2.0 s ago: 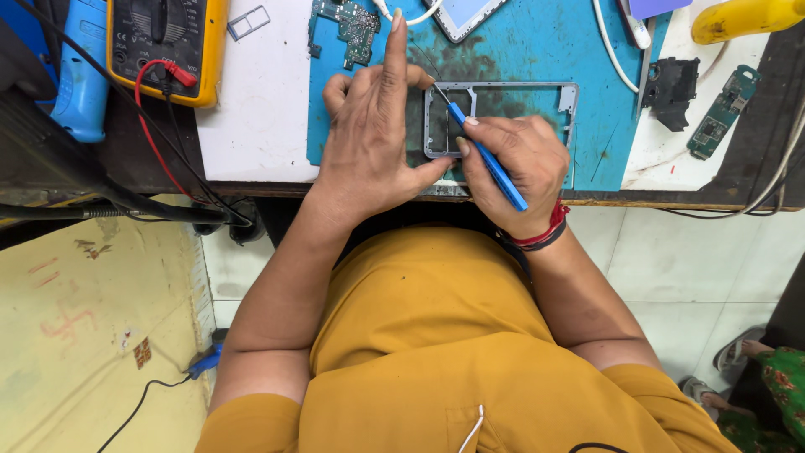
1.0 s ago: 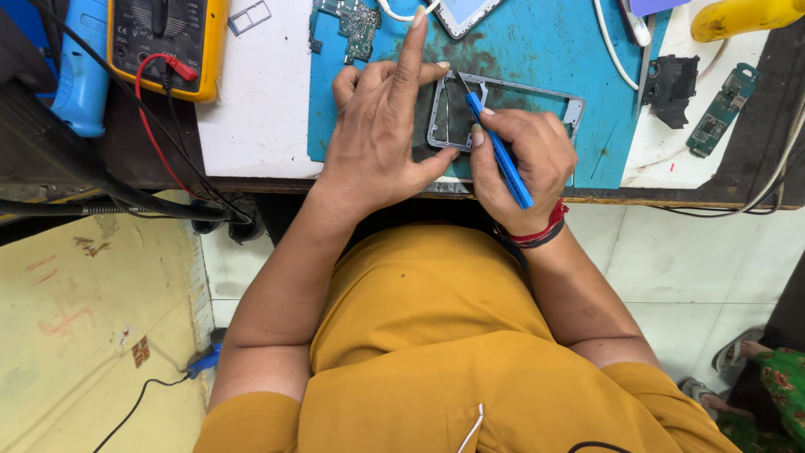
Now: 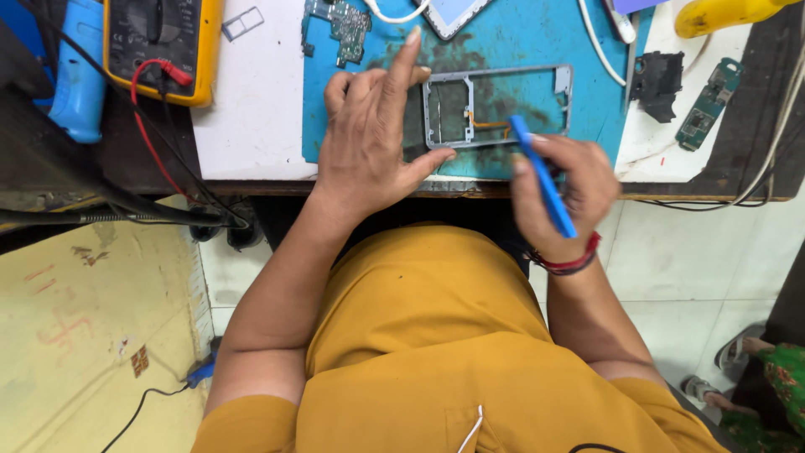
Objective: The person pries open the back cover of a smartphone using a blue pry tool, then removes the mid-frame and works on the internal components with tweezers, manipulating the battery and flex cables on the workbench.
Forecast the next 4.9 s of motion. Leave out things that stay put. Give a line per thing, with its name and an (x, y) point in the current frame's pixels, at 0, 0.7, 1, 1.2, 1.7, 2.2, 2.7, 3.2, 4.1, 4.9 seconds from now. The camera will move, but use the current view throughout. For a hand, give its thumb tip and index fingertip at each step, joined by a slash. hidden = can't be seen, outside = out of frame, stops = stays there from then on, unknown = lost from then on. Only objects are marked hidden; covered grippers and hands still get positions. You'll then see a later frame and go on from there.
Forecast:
blue pry tool: (538, 170) (481, 160) (489, 155) (486, 151) (556, 216) (487, 179) (532, 197) (506, 163) (553, 177) (533, 223)
grey-blue phone mid-frame: (497, 108) (499, 106) (499, 105) (499, 104) (447, 34) (493, 80) (479, 77) (493, 80) (523, 77) (497, 122)
left hand: (455, 160)/(409, 38) (452, 162)/(403, 37) (455, 160)/(409, 37) (453, 158)/(413, 38) (409, 86)/(411, 92) (412, 129)/(425, 127) (401, 117)/(422, 127) (398, 130)/(434, 129) (446, 158)/(448, 138) (411, 132)/(428, 98)
right hand: (524, 153)/(536, 136) (461, 149)/(468, 133) (468, 144)/(473, 128) (471, 146)/(479, 128) (539, 207)/(510, 184) (447, 158)/(457, 138) (486, 166)/(508, 168) (468, 158)/(467, 157) (514, 152)/(520, 185) (545, 203)/(496, 200)

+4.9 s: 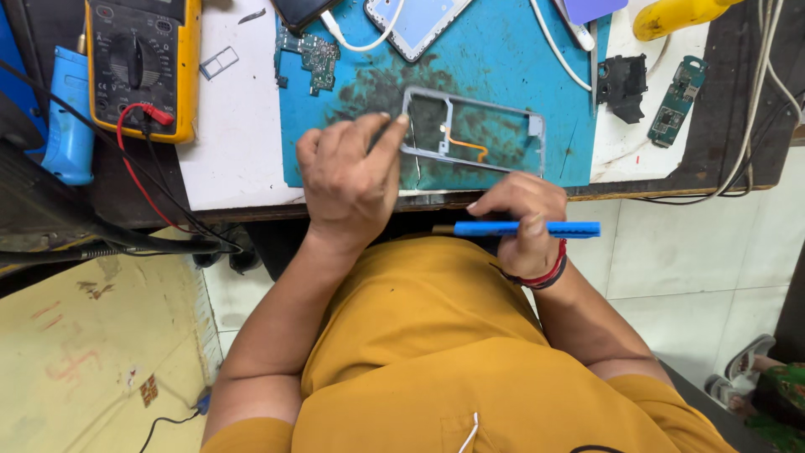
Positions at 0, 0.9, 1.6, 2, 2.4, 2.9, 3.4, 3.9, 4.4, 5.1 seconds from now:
blue pry tool: (516, 229) hidden hidden hidden (535, 105) (514, 145) (494, 182) (531, 147) (570, 108) hidden
grey-blue phone mid-frame: (473, 133) (467, 129) (436, 120) (440, 121) (446, 116) (466, 129) (464, 128) (460, 133) (460, 129) (473, 114)
left hand: (393, 149)/(405, 116) (416, 201)/(413, 199) (433, 170)/(367, 45) (431, 164)/(367, 46) (429, 163)/(380, 49) (430, 118)/(398, 38) (408, 167)/(396, 182) (482, 221)/(434, 107) (470, 215)/(408, 96) (451, 189)/(416, 90)
right hand: (524, 209)/(480, 209) (441, 214)/(432, 193) (444, 103)/(429, 81) (444, 118)/(415, 95) (449, 138)/(430, 131) (512, 123)/(511, 113) (465, 173)/(457, 157) (462, 81)/(444, 65) (471, 128)/(443, 120) (498, 169)/(479, 157)

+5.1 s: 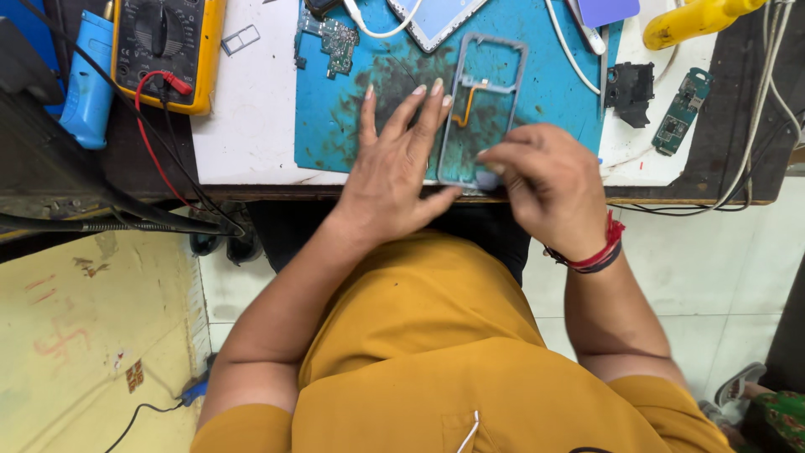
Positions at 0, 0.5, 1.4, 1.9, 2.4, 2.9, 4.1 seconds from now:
blue pry tool: hidden hidden (561, 175) (564, 125) (518, 154) (474, 182) (543, 152)
grey-blue phone mid-frame: (483, 112) (481, 99) (490, 95) (487, 95) (494, 112) (483, 113) (492, 108)
left hand: (456, 187)/(429, 84) (449, 178)/(433, 65) (454, 174)/(443, 68) (452, 174)/(446, 75) (464, 175)/(444, 83) (417, 171)/(397, 179) (439, 157)/(424, 105)
right hand: (504, 168)/(486, 154) (470, 147)/(463, 132) (466, 152)/(451, 143) (479, 162)/(456, 147) (517, 137)/(519, 124) (452, 179)/(454, 165) (453, 102)/(447, 89)

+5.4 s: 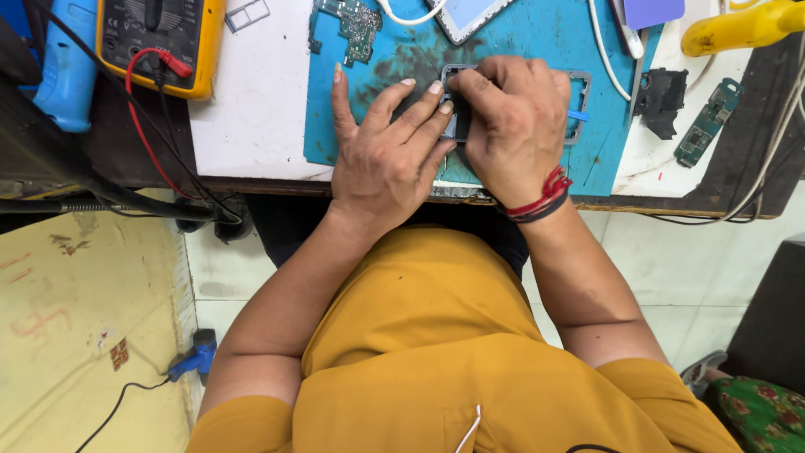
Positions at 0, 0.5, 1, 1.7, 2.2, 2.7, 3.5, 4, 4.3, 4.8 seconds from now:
blue pry tool: (575, 116) (573, 134) (571, 135) (569, 137) (575, 126) (600, 142) (660, 197) (635, 160) (619, 136) (591, 95)
grey-blue phone mid-frame: (514, 107) (513, 105) (511, 104) (514, 105) (514, 104) (511, 105) (500, 110) (477, 131) (478, 128) (479, 122)
left hand: (451, 142)/(446, 107) (449, 142)/(433, 89) (440, 157)/(428, 142) (456, 151)/(435, 74) (456, 146)/(437, 76) (448, 143)/(438, 81) (458, 173)/(445, 143) (476, 227)/(437, 93) (473, 222)/(434, 88) (468, 210)/(438, 88)
right hand: (483, 97)/(456, 85) (472, 139)/(449, 126) (451, 157)/(455, 151) (474, 90)/(455, 71) (467, 127)/(449, 113) (489, 132)/(481, 122) (567, 117)/(571, 115) (499, 100)/(495, 87) (478, 70)/(468, 56) (493, 73)/(465, 62)

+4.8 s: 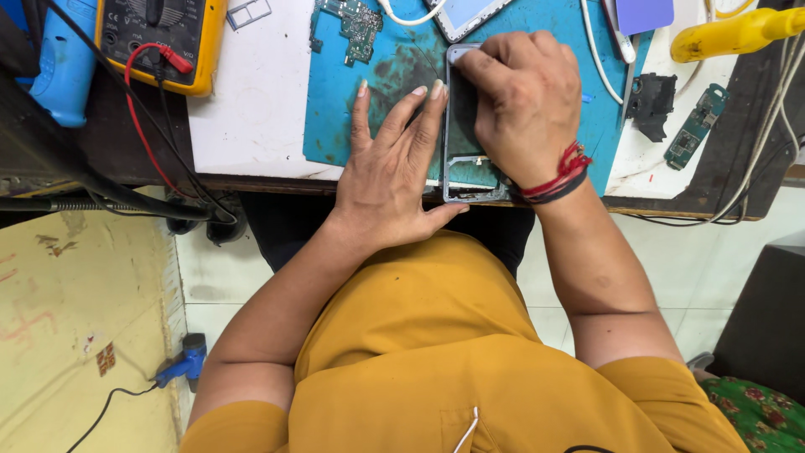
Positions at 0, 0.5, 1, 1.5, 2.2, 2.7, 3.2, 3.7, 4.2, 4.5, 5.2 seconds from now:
blue pry tool: (585, 98) (584, 133) (566, 166) (480, 209) (530, 173) (657, 172) (595, 196) (521, 148) (534, 151) (541, 153) (560, 158)
grey-blue phone mid-frame: (475, 123) (479, 121) (478, 118) (477, 116) (480, 122) (635, 68) (642, 77) stops
opened smartphone body: (468, 13) (468, 13) (468, 13) (468, 13) (468, 13) outside (473, 51) (452, 116) stops
left hand: (464, 212)/(436, 89) (465, 209)/(440, 89) (464, 199)/(447, 98) (460, 224)/(456, 182) (398, 171)/(396, 147) (486, 26)/outside unknown
right hand: (489, 76)/(462, 64) (489, 144)/(458, 127) (480, 203)/(453, 187) (472, 211)/(476, 199) (461, 195)/(541, 134) (584, 155)/(669, 134) (544, 171)/(590, 154) (525, 156)/(525, 117) (487, 106)/(490, 95) (452, 108)/(454, 98) (434, 148)/(429, 132)

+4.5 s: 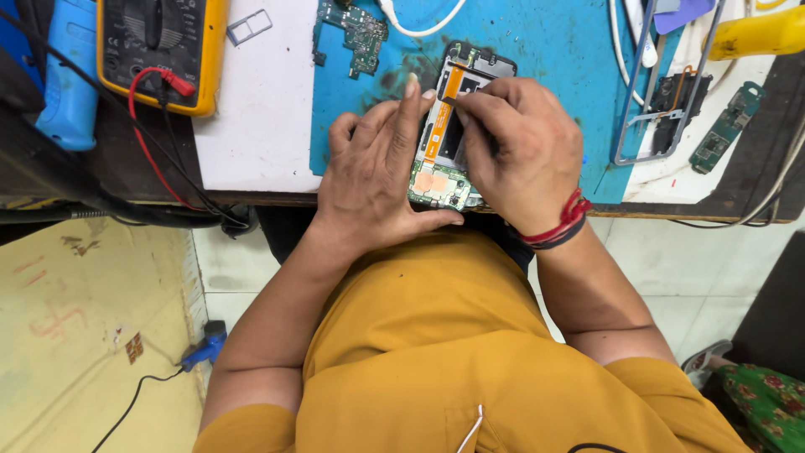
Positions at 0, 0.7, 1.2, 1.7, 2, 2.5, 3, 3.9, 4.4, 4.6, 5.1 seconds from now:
blue pry tool: (556, 160) (575, 166) (574, 163) (582, 155) (584, 156) (578, 164) (576, 158) (579, 154) (578, 162) stops
left hand: (461, 231)/(409, 86) (466, 226)/(411, 84) (466, 220)/(412, 81) (463, 223)/(413, 81) (462, 221)/(416, 81) (463, 218)/(418, 80) stops
right hand: (463, 112)/(464, 102) (444, 153)/(438, 138) (447, 148)/(440, 133) (458, 128)/(452, 116) (460, 125)/(452, 114) (457, 129)/(448, 116) (453, 134)/(446, 123) (452, 123)/(448, 116) (455, 122)/(452, 113) stops

